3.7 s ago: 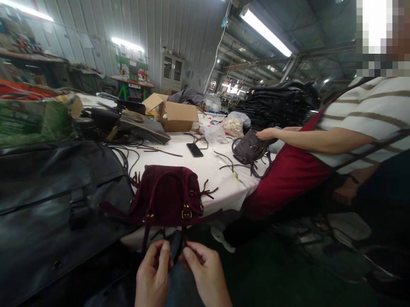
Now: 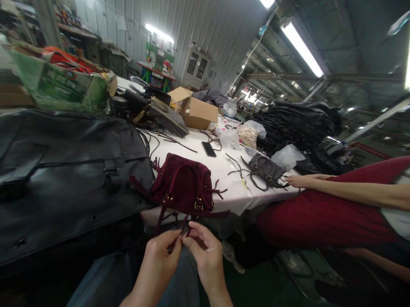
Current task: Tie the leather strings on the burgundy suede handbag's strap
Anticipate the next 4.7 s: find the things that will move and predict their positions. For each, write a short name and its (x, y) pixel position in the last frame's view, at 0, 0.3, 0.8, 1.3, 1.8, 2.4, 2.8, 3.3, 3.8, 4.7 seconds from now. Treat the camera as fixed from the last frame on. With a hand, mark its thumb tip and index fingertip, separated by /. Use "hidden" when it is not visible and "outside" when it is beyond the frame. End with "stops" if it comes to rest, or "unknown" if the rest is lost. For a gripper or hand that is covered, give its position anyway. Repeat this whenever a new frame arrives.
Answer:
burgundy leather strings: (184, 231) (181, 228) (176, 219) (179, 221) (182, 225) (182, 225) (181, 227) (183, 228) (184, 231) (182, 232)
left hand: (184, 237)/(188, 233) (172, 241)/(184, 229) (169, 245)/(186, 227) (171, 236)/(183, 227) (175, 230)/(182, 224) (181, 226)/(180, 222) (179, 230)/(179, 226) (180, 234)/(182, 229) (181, 234)/(184, 229) (177, 232)/(175, 226)
right hand: (185, 238)/(187, 227) (185, 233)/(180, 229) (184, 229)/(175, 223) (186, 224)/(179, 227) (186, 223)/(189, 226) (185, 230)/(184, 229) (186, 230)/(181, 229) (183, 229)/(181, 228) (184, 236)/(185, 239) (183, 234)/(187, 239)

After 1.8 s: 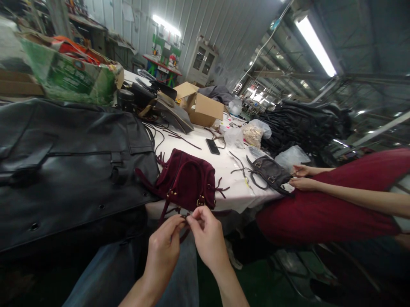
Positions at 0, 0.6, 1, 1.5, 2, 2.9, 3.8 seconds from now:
burgundy leather strings: (186, 219) (186, 219) (184, 221) (186, 222) (188, 225) (186, 226) (184, 231)
left hand: (179, 224)/(186, 219) (185, 221)/(183, 217) (183, 224)/(182, 220) (183, 228)/(185, 223) (185, 228)/(187, 223) (181, 226)/(179, 220) (183, 228)/(183, 232)
right hand: (190, 218)/(193, 220) (188, 224)/(187, 223) (190, 224)/(184, 223) (186, 223)/(185, 222) (187, 230)/(188, 233) (187, 228)/(190, 234) (189, 228)/(189, 227)

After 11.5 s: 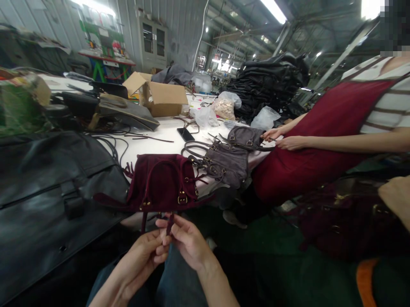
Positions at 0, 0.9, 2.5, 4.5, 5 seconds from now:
left hand: (171, 233)/(169, 241) (168, 240)/(167, 243) (170, 222)/(169, 221) unknown
right hand: (173, 225)/(165, 216) (168, 226)/(165, 218) (173, 229)/(169, 228) unknown

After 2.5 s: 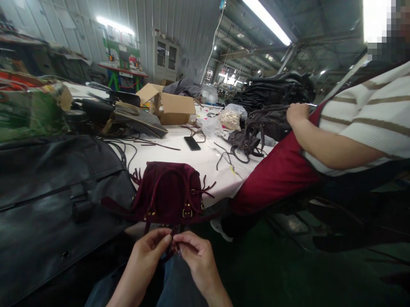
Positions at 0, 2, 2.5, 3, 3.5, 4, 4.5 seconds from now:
burgundy leather strings: (173, 240) hidden hidden (181, 233) (173, 236) stops

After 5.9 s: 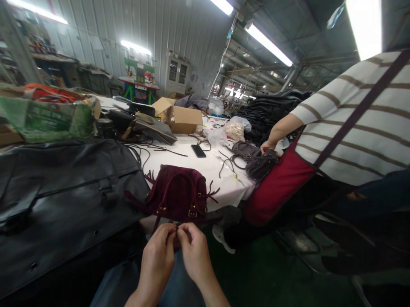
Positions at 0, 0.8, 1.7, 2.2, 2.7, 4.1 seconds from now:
burgundy leather strings: (177, 229) (176, 230) (176, 235) (175, 235) (174, 238) (176, 244)
left hand: (171, 235)/(177, 232) (177, 235)/(173, 231) (177, 243)/(177, 249) (178, 233)/(179, 246) (178, 244)/(171, 259) (171, 238)/(183, 251)

